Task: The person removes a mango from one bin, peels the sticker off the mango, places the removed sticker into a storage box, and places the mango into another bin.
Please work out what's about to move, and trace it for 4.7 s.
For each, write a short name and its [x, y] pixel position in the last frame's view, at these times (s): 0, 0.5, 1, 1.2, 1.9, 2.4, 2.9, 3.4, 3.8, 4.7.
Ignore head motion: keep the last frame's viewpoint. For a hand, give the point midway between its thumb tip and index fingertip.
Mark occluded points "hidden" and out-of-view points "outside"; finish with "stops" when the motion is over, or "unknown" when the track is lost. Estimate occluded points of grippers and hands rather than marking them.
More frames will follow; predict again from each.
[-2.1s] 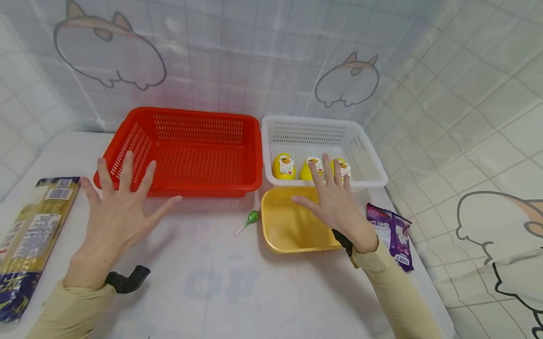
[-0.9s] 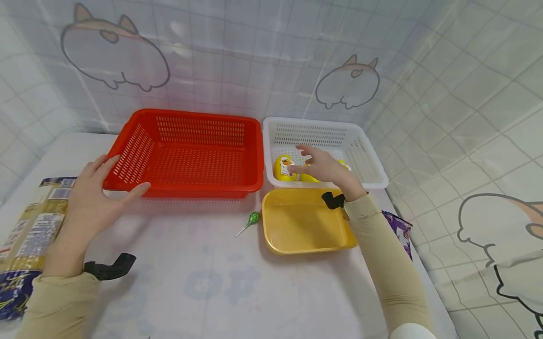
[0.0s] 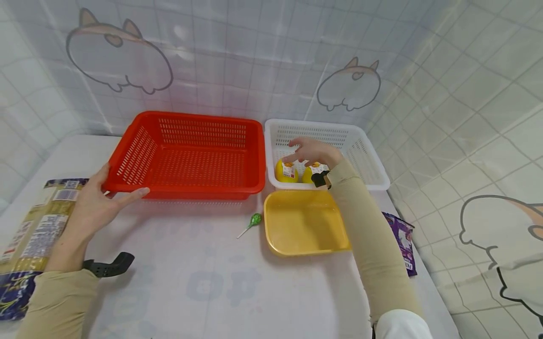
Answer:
yellow mango: [287, 171] [287, 171] [287, 171] [287, 171] [285, 169] [286, 169] [286, 169] [288, 165] [289, 163] [292, 158]
white fruit sticker: [289, 169] [289, 169] [289, 169] [289, 169] [284, 165] [284, 163] [284, 163] [286, 157] [287, 155] [291, 150]
right hand: [277, 154] [278, 159] [278, 167] [276, 167] [274, 168] [273, 169] [272, 167] [275, 162] [276, 159] [280, 153]

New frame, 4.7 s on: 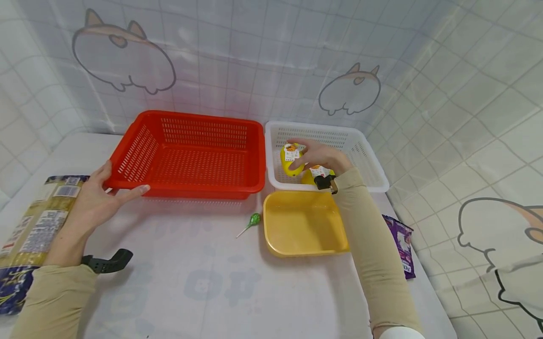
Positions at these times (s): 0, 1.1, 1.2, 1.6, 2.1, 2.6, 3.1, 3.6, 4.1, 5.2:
yellow mango: [293, 160] [296, 161] [296, 162] [298, 166] [300, 172] [301, 179] [293, 187] [277, 197] [260, 202] [227, 225]
white fruit sticker: [292, 153] [297, 154] [297, 155] [299, 160] [302, 167] [303, 174] [295, 184] [280, 193] [262, 198] [226, 222]
right hand: [281, 155] [285, 155] [285, 156] [287, 161] [289, 167] [289, 174] [282, 184] [266, 194] [247, 200] [212, 225]

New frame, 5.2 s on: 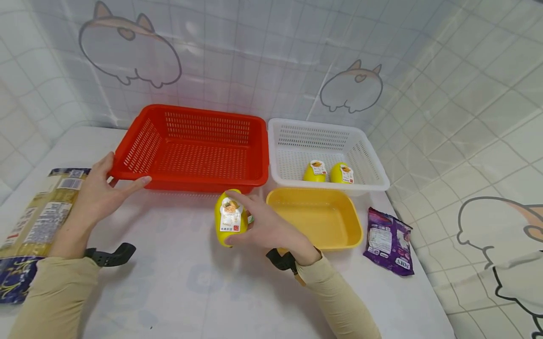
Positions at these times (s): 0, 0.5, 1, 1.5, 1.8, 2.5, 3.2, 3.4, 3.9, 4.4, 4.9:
yellow mango: [231, 218] [223, 224] [218, 228] [217, 230] stops
white fruit sticker: [230, 216] [222, 221] [217, 225] stops
left hand: [118, 164] [112, 164] [127, 155] [167, 193] [185, 214] [200, 227] [205, 230] stops
right hand: [216, 218] [208, 224] [202, 227] [200, 229] [202, 228] [202, 226] [200, 221] [205, 220] [213, 219] stops

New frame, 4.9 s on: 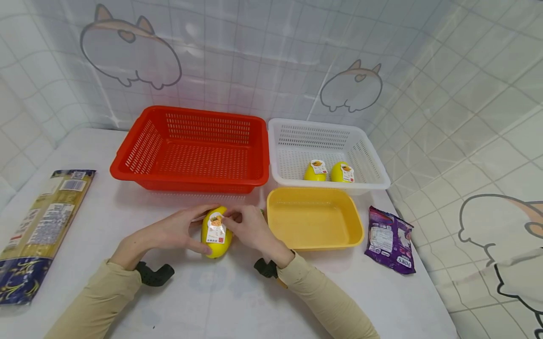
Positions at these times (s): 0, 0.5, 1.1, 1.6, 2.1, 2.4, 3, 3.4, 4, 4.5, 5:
white fruit sticker: [216, 229] [216, 228] [216, 228] [216, 228] [214, 227] [213, 226] [222, 217] [226, 215] [235, 209] [239, 207] [241, 207]
right hand: [213, 221] [214, 220] [212, 219] [211, 220] [211, 219] [211, 216] [219, 209] [222, 209] [232, 207] [236, 206] [237, 207]

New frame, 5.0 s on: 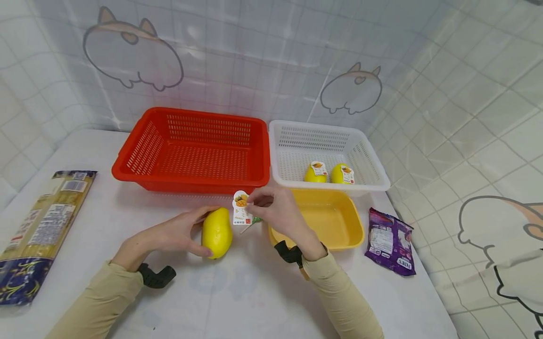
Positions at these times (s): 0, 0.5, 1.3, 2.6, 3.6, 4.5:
white fruit sticker: [242, 208] [247, 208] [258, 206] [280, 212] [283, 219] [283, 221]
right hand: [238, 208] [243, 209] [254, 206] [275, 213] [277, 221] [276, 223]

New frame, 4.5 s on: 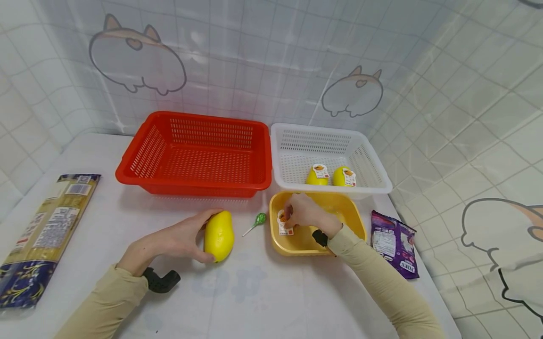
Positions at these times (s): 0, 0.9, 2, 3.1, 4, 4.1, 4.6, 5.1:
right hand: [278, 226] [276, 225] [278, 225] [284, 225] [287, 223] [286, 222] [280, 222] [268, 222]

